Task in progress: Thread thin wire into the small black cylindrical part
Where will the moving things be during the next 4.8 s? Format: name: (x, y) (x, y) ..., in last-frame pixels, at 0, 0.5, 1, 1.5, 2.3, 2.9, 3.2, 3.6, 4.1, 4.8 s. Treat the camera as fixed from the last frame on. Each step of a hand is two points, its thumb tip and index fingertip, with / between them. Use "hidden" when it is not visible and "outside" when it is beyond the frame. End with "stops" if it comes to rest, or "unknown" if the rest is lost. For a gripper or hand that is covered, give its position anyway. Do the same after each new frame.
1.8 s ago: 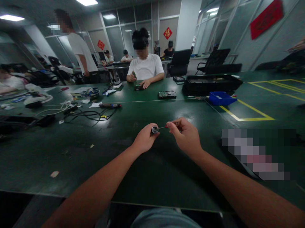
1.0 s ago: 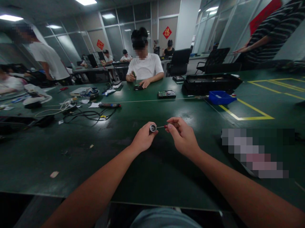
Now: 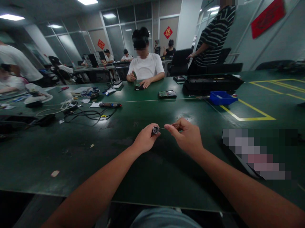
right hand: (166, 125)/(173, 130) (164, 127)/(170, 128) (167, 125)/(166, 128) (168, 124)/(166, 122) (167, 126)/(167, 115) (165, 128)/(163, 119) (166, 128)/(164, 118) (167, 125)/(166, 118) (169, 124)/(167, 120) (172, 120)/(170, 122)

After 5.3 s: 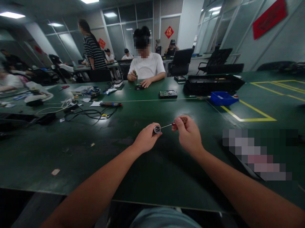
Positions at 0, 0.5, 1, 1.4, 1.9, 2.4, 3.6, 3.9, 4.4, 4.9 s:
small screwdriver with red and amber handle: (174, 124) (173, 123) (172, 127) (171, 127) (171, 128) (170, 129) (176, 122) (174, 123) (174, 125) (163, 140)
right hand: (177, 118)/(175, 121) (174, 118)/(174, 122) (170, 125)/(170, 123) (172, 124)/(169, 123) (169, 124)/(169, 126) (167, 127)/(167, 124) (181, 115)/(178, 118) (178, 116)/(175, 120) (177, 118)/(175, 122) (157, 146)/(157, 140)

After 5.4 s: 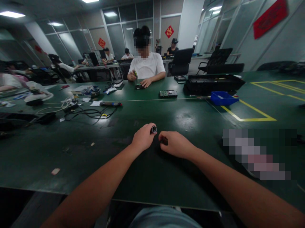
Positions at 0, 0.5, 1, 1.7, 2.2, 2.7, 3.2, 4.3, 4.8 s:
small black cylindrical part with silver rim: (153, 129) (157, 131) (158, 133) (159, 134) (159, 133) (154, 128) (155, 128) stops
small screwdriver with red and amber handle: (163, 139) (169, 132) (169, 131) (169, 130) (169, 130) (167, 132) (171, 124) (172, 127) (176, 122)
left hand: (155, 133)/(156, 129) (161, 134)/(163, 130) (161, 136)/(166, 131) (162, 136)/(166, 133) (162, 136)/(166, 132) (158, 132)/(159, 127) (159, 132)/(159, 127) (159, 133)/(160, 128) (160, 133)/(161, 129)
right hand: (163, 144)/(160, 142) (163, 132)/(158, 130) (163, 132)/(161, 128) (163, 131)/(163, 129) (164, 131)/(164, 129) (166, 125)/(165, 130) (175, 120)/(170, 119) (172, 124)/(169, 121) (181, 114)/(178, 118)

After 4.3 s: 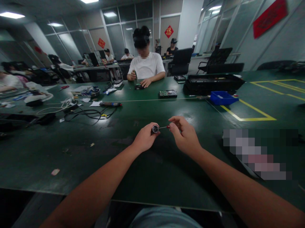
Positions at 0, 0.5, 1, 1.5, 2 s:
right hand: (171, 124)/(169, 121) (180, 114)/(177, 118) (169, 122)/(174, 127) (169, 127)/(168, 124) (169, 125)/(167, 121)

